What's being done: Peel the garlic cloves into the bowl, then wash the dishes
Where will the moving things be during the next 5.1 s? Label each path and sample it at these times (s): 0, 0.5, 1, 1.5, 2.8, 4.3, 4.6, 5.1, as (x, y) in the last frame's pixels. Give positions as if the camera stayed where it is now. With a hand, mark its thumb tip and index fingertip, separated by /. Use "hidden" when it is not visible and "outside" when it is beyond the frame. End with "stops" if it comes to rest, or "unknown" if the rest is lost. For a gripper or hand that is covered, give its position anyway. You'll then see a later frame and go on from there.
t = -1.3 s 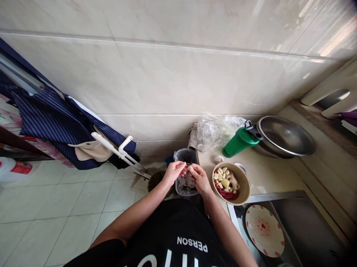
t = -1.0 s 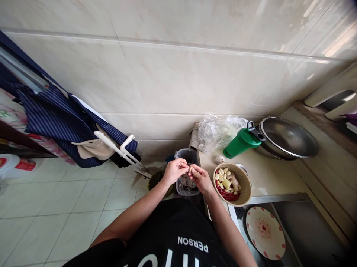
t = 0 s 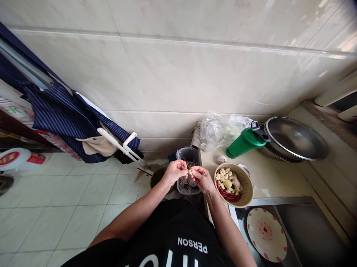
left hand: (188, 172)/(186, 169) (189, 170)/(186, 166) (190, 166)/(190, 166) (192, 168)/(188, 167) (189, 166)/(191, 167) (192, 171)/(190, 167) (192, 168)/(192, 166) (193, 167)/(190, 168)
right hand: (192, 171)/(191, 170) (190, 170)/(190, 166) (195, 168)/(194, 164) (193, 169)/(191, 166) (197, 166)/(196, 166) (193, 169)/(190, 170) (195, 168)/(191, 169) (196, 168)/(192, 166)

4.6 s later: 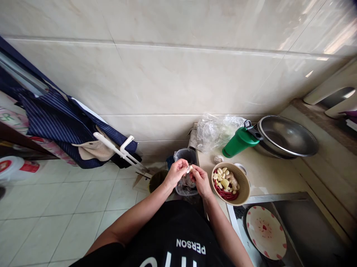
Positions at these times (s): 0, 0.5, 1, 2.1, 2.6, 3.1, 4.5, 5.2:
right hand: (193, 168)/(188, 170) (193, 169)/(190, 167) (194, 169)/(189, 166) (189, 171)/(187, 167) (195, 167)/(196, 169) (193, 167)/(193, 167) (195, 169)/(196, 166) (197, 169)/(198, 165)

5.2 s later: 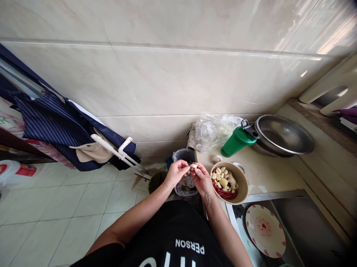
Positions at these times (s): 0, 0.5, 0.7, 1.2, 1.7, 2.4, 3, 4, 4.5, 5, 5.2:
garlic clove: (193, 166) (192, 169) (191, 169) (190, 170) (207, 164) (230, 170) stops
garlic clove: hidden hidden hidden hidden hidden (203, 170) (190, 171) (189, 168) (186, 168) (186, 168) (190, 168)
right hand: (196, 169)/(197, 165) (194, 171)/(193, 168) (194, 171)/(192, 168) (189, 172)/(187, 168) (207, 165)/(207, 163) (200, 170)/(200, 168) (189, 175)/(190, 169) (192, 168)/(190, 168) (188, 169)/(187, 168) (188, 171)/(188, 169) (191, 168)/(190, 167)

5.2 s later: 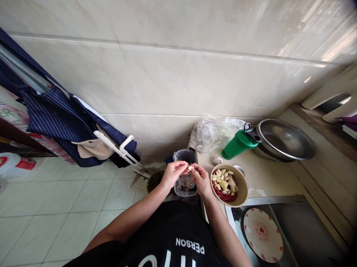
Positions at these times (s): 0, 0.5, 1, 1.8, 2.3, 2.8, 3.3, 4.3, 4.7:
left hand: (189, 166)/(188, 164) (189, 169)/(186, 167) (188, 168)/(187, 168) (190, 170)/(184, 177) (191, 171)/(184, 177) (187, 173)/(186, 176) (190, 170)/(187, 168) (185, 170)/(183, 168) (187, 168)/(188, 169)
right hand: (192, 169)/(190, 167) (192, 170)/(190, 168) (193, 169)/(191, 166) (191, 169)/(189, 168) (191, 170)/(190, 169) (196, 167)/(197, 165) (193, 169)/(192, 166) (191, 169)/(190, 166) (197, 167)/(197, 163)

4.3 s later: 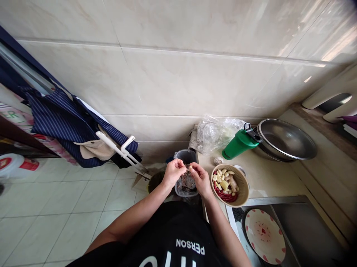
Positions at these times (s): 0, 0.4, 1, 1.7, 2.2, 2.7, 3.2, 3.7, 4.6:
garlic clove: (188, 168) (196, 165) (192, 167) (194, 166) (194, 168) (191, 169) (191, 168) (196, 165) (192, 170)
left hand: (186, 170)/(183, 168) (188, 168)/(189, 169) (190, 168)/(186, 168) (188, 169)/(188, 168) (192, 169)/(189, 169) (190, 169)/(186, 170) (187, 169)/(183, 167) (187, 167)/(189, 167) (193, 172)/(189, 171)
right hand: (192, 169)/(191, 166) (197, 167)/(198, 163) (195, 168)/(193, 164) (196, 169)/(198, 163) (194, 171)/(193, 166) (194, 170)/(190, 169) (191, 169)/(191, 168) (198, 167)/(199, 164) (195, 170)/(189, 170)

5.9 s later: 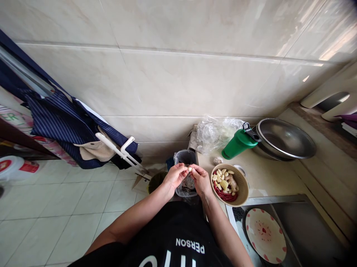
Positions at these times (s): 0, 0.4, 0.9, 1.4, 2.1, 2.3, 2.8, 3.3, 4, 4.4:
garlic clove: (190, 169) (188, 169) (190, 169) (195, 167) (192, 169) (190, 169) (192, 169) (203, 163) (195, 168) (194, 169)
left hand: (189, 168)/(184, 167) (188, 169)/(185, 167) (189, 170)/(185, 169) (192, 168)/(190, 169) (189, 170)/(184, 168) (187, 171)/(183, 168) (188, 171)/(185, 168) (185, 169)/(186, 168) (194, 171)/(192, 171) (191, 172)/(189, 173)
right hand: (192, 169)/(190, 167) (190, 172)/(187, 168) (191, 171)/(194, 167) (195, 169)/(196, 165) (191, 171)/(191, 167) (190, 172)/(190, 166) (192, 169)/(193, 169) (205, 164)/(206, 163) (197, 169)/(198, 167) (195, 170)/(197, 168)

